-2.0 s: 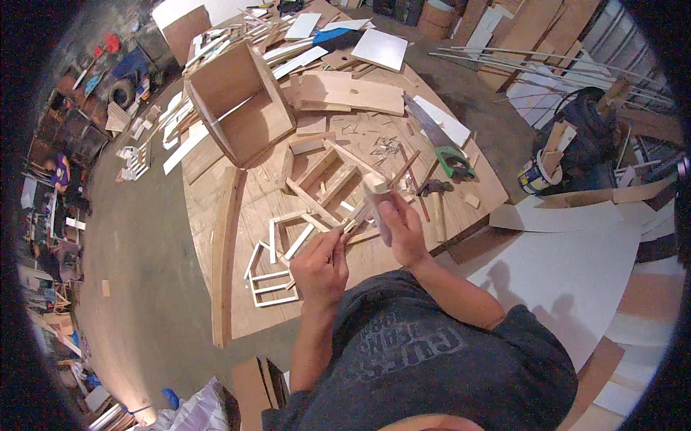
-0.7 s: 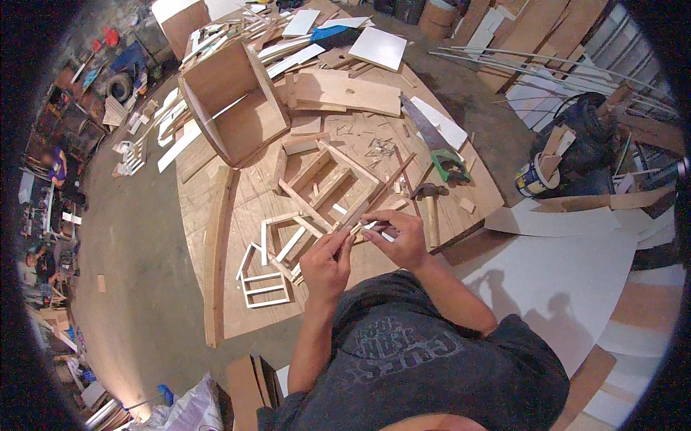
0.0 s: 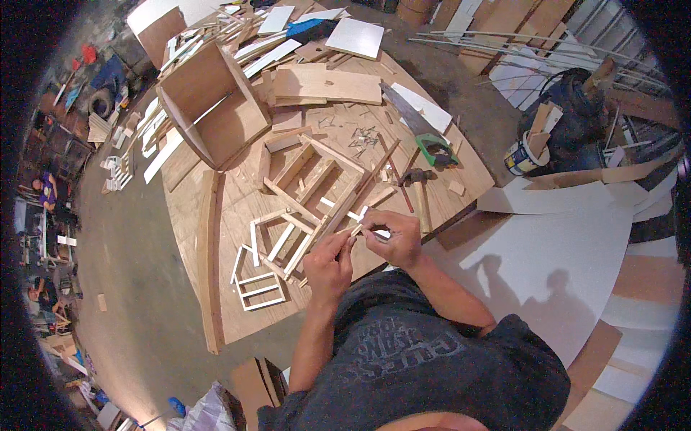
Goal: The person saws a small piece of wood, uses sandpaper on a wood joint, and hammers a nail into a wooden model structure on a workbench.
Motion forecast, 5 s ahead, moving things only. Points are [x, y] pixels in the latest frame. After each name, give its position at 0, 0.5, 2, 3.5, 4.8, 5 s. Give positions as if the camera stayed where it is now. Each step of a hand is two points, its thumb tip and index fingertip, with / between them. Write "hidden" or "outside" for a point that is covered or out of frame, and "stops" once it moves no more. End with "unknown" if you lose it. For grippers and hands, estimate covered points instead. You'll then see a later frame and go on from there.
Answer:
thin wooden strip: [356, 231] [369, 217] [376, 162] stops
left hand: [351, 239]/[348, 230] [360, 228]/[362, 214] [361, 187]/[358, 177] [361, 181]/[359, 178] stops
right hand: [368, 230]/[368, 224] [390, 210]/[388, 195] [384, 150]/[382, 146] [393, 169]/[391, 165] [395, 174]/[393, 167] [394, 164]/[392, 157]

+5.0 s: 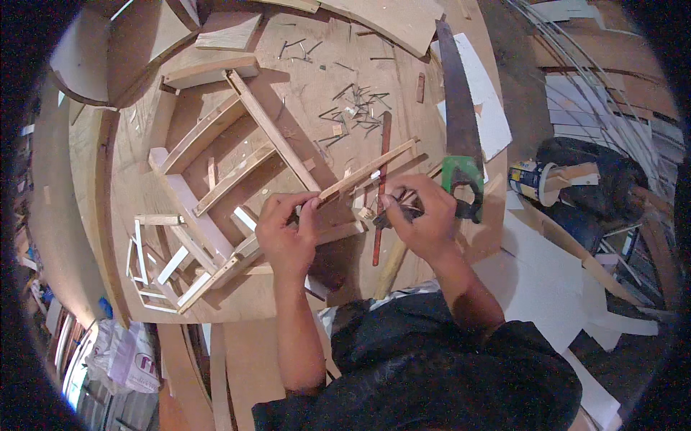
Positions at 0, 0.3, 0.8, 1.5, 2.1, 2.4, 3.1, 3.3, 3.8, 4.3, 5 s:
thin wooden strip: [366, 170] [360, 178] [356, 180] [363, 181] [360, 180] [359, 181] [353, 185] [352, 185] [356, 181] [359, 174] [371, 168]
small metal nail: hidden hidden hidden hidden hidden [334, 147] hidden hidden hidden [331, 190] [333, 196]
right hand: [387, 197]/[391, 185] [362, 149]/[363, 136] [336, 148]/[336, 141] [363, 160]/[363, 155] [330, 152]/[331, 143] [336, 151]/[334, 143] [339, 153]/[342, 145] [336, 150]/[337, 144] [335, 149]/[339, 138] [335, 191]/[332, 178] [340, 197]/[339, 187]

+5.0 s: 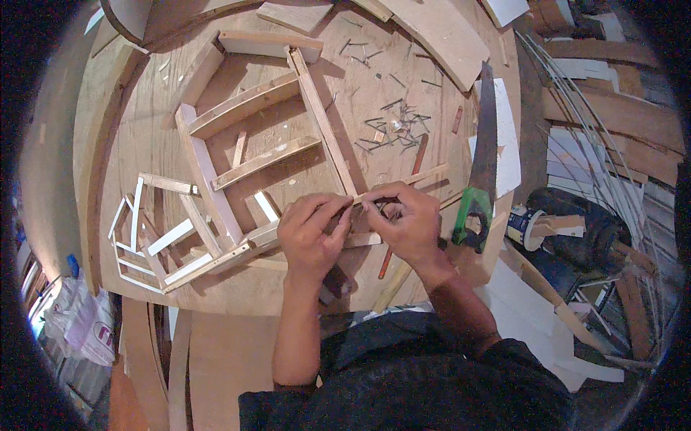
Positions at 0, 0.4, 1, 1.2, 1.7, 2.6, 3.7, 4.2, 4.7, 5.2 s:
thin wooden strip: [404, 182] [402, 181] [404, 179] [406, 178] [405, 178] [400, 178] [416, 171] stops

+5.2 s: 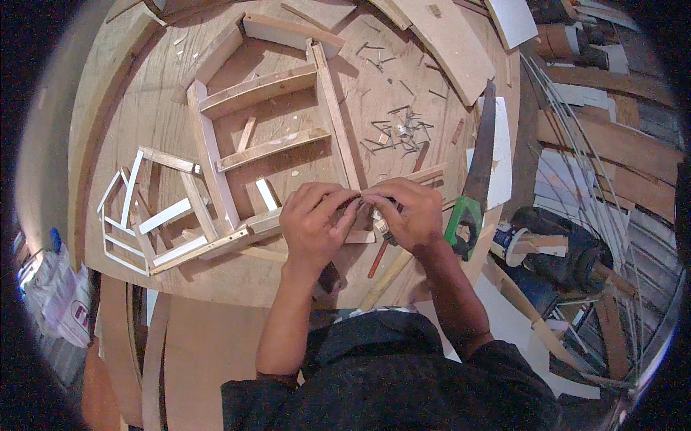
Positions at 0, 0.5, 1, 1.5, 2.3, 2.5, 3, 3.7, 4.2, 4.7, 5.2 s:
thin wooden strip: [416, 177] [416, 176] [418, 177] [410, 177] [389, 180] [386, 180] [391, 176] [395, 173] [398, 174] [410, 171] [412, 170]
claw hammer with wooden handle: [397, 265] [397, 265] [397, 265] [397, 265] [415, 250] [411, 251] [418, 260] [395, 242] [396, 248] [396, 204] [401, 196]
right hand: [371, 199]/[369, 191] [375, 199]/[371, 192] [374, 201]/[369, 192] [367, 205]/[362, 193] [383, 260]/[404, 256] [381, 259]/[412, 249] [390, 269]/[394, 258] [372, 248]/[373, 232] [368, 252]/[379, 235] [354, 207]/[377, 197] [359, 207]/[370, 198]

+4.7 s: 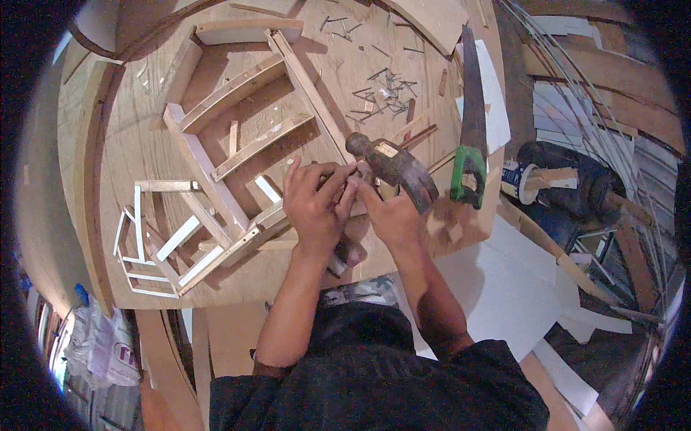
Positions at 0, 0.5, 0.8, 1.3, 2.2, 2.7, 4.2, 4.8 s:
thin wooden strip: [402, 133] [403, 131] [403, 129] [411, 124] [397, 146] [397, 146] [374, 117] [351, 165]
claw hammer with wooden handle: [392, 171] [396, 162] [392, 163] [392, 153] [404, 209] [397, 209] [413, 218] [405, 189]
left hand: [351, 181]/[351, 167] [353, 181]/[352, 168] [352, 181]/[351, 165] [349, 182]/[350, 166] [353, 180]/[351, 166] [355, 178]/[353, 166] [350, 171]/[348, 166] [321, 205]/[323, 200]
right hand: [355, 180]/[375, 164] [360, 178]/[368, 167] [355, 176]/[362, 167] [356, 172]/[373, 155] [383, 222]/[387, 209] [387, 229]/[383, 220] [395, 220]/[407, 205] [393, 194]/[401, 167]

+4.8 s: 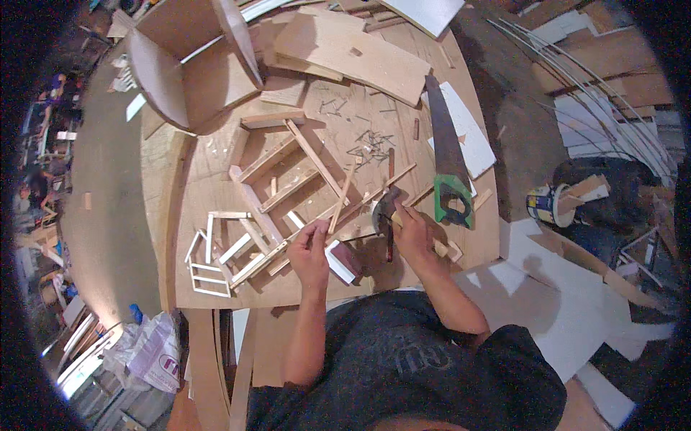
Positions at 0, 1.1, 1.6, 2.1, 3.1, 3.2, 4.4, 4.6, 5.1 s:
thin wooden strip: [341, 199] [349, 269] [397, 230] [394, 234] [350, 196] [350, 196] [375, 211] [373, 211] [375, 191]
left hand: [322, 225]/[326, 223] [332, 269]/[338, 267] [357, 230]/[356, 226] [371, 169]/[367, 161] [341, 211]/[343, 194] [340, 212]/[343, 195] [362, 228]/[360, 211] [348, 231]/[346, 217] [343, 218]/[341, 212]
right hand: [395, 225]/[399, 203] [355, 274]/[357, 259] [395, 225]/[400, 218] [393, 231]/[397, 218] [385, 154]/[389, 148] [385, 153]/[389, 148] [391, 183]/[394, 184] [408, 173]/[410, 175] [423, 149]/[428, 149]

